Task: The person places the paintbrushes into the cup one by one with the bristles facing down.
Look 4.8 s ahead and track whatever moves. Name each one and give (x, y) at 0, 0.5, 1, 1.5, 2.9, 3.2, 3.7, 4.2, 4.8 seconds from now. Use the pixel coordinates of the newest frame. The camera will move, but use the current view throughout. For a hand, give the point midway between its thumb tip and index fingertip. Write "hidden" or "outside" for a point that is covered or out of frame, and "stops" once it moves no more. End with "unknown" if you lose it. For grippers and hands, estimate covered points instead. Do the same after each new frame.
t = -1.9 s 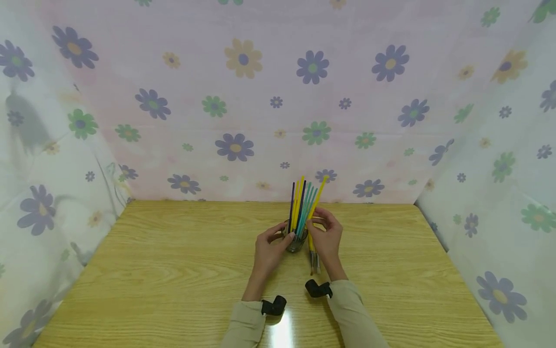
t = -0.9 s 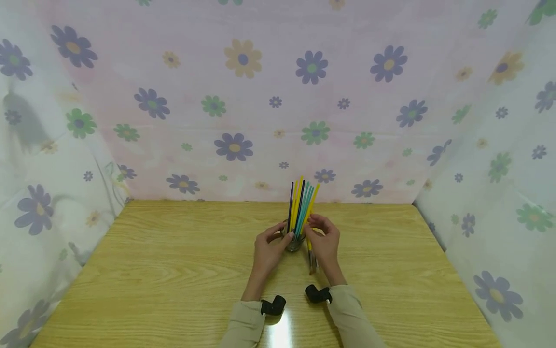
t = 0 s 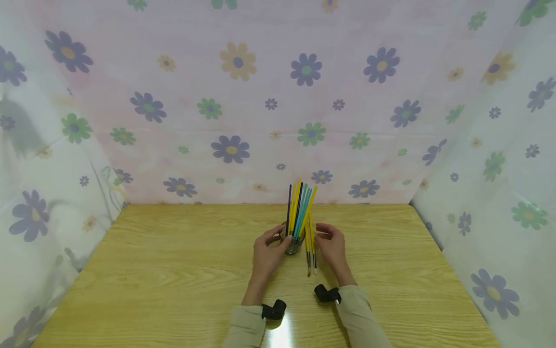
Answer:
thin yellow paintbrush: (313, 244) (313, 244) (309, 240) (308, 236) (317, 237) (318, 235) (321, 232) stops

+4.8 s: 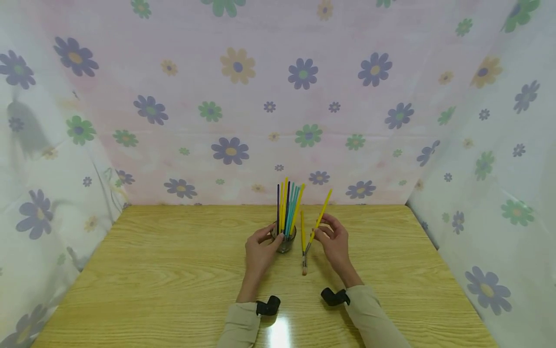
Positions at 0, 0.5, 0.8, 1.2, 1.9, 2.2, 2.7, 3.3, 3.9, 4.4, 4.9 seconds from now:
thin yellow paintbrush: (316, 226) (317, 214) (317, 206) (313, 202) (300, 208) (298, 210) stops
right hand: (312, 223) (311, 213) (310, 206) (305, 203) (292, 209) (290, 212) (289, 215) (299, 218) (298, 228) stops

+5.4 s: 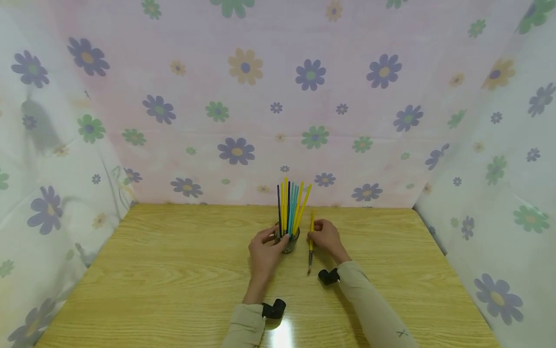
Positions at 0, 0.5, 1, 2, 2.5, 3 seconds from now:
thick yellow paintbrush: (311, 242) (313, 242) (310, 239) (320, 208) (308, 211) (303, 213)
right hand: (306, 229) (308, 228) (307, 227) (320, 202) (307, 208) (299, 213)

